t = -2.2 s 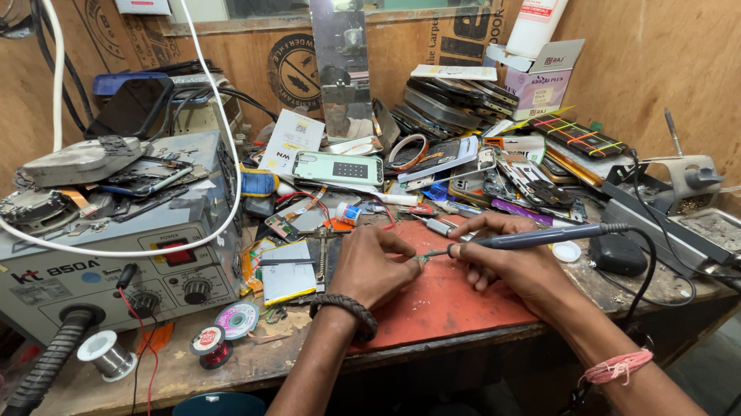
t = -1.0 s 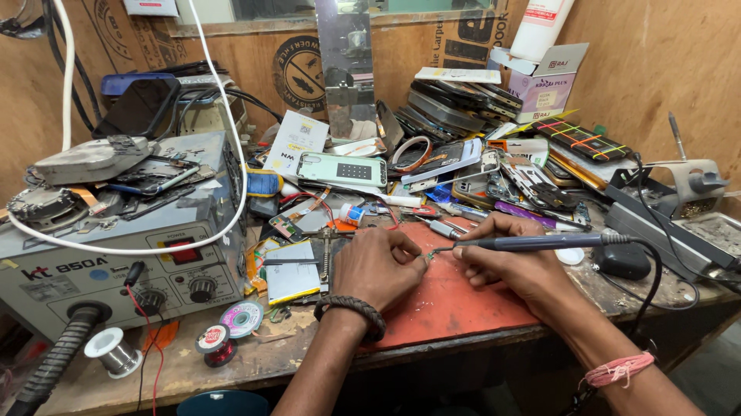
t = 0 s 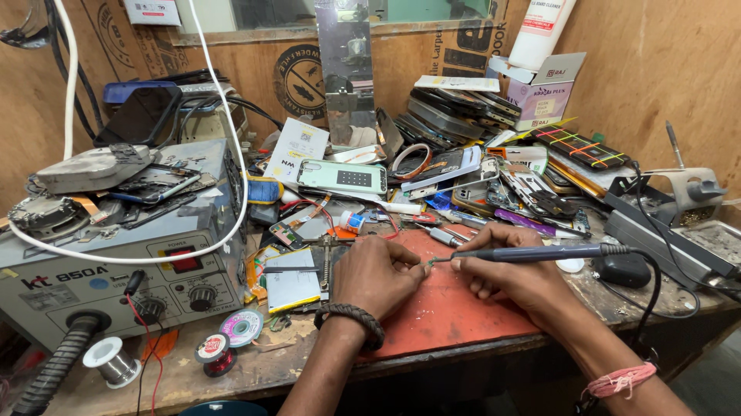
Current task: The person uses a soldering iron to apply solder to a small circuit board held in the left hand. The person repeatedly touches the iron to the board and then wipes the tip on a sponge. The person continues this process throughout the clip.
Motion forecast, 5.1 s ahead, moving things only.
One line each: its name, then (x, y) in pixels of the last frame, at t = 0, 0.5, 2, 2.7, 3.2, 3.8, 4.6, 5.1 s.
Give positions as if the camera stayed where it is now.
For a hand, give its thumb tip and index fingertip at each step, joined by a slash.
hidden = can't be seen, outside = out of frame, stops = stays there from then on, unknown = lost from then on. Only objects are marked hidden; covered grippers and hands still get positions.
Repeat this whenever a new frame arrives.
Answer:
right hand: (460, 260)/(462, 256) (461, 259)/(462, 256) (458, 262)/(466, 258) (457, 264)/(461, 261) (457, 261)/(462, 260) (468, 245)/(465, 244) (467, 254)/(465, 251) (462, 257)/(463, 253)

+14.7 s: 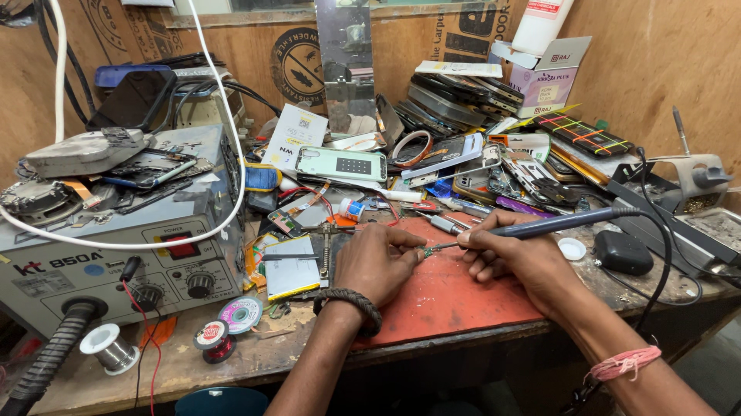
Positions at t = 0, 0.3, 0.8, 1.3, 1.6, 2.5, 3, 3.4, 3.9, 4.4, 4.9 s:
blue-handled soldering iron: (534, 228) (529, 230) (538, 225) (539, 225) (538, 226) (532, 219) (530, 217) (532, 218) (531, 218) (532, 219) (527, 206)
right hand: (470, 234)/(472, 243) (465, 238)/(467, 243) (476, 235)/(479, 245) (475, 233)/(477, 243) (473, 234)/(476, 244) (476, 227)/(468, 241) (478, 225)/(470, 237) (478, 226)/(475, 244) (476, 226)/(472, 239) (478, 228)/(474, 237) (470, 219)/(459, 231)

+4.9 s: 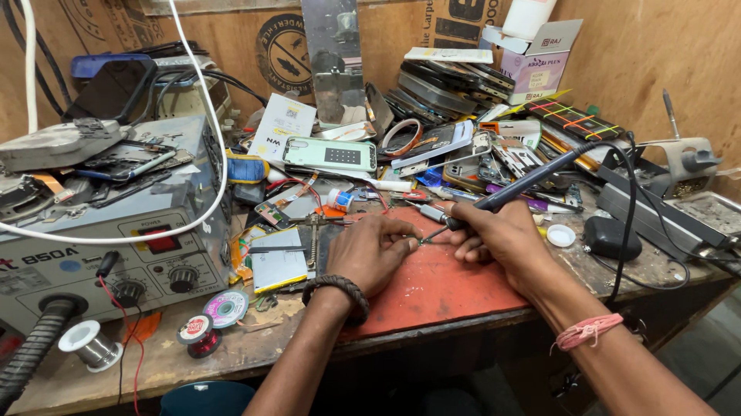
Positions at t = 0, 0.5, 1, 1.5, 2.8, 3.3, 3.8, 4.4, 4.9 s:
blue-handled soldering iron: (514, 191) (518, 191) (519, 204) (523, 209) stops
right hand: (457, 205)/(447, 217) (459, 204)/(447, 221) (458, 204)/(455, 213) (453, 217)/(456, 221) (450, 223)/(455, 225) stops

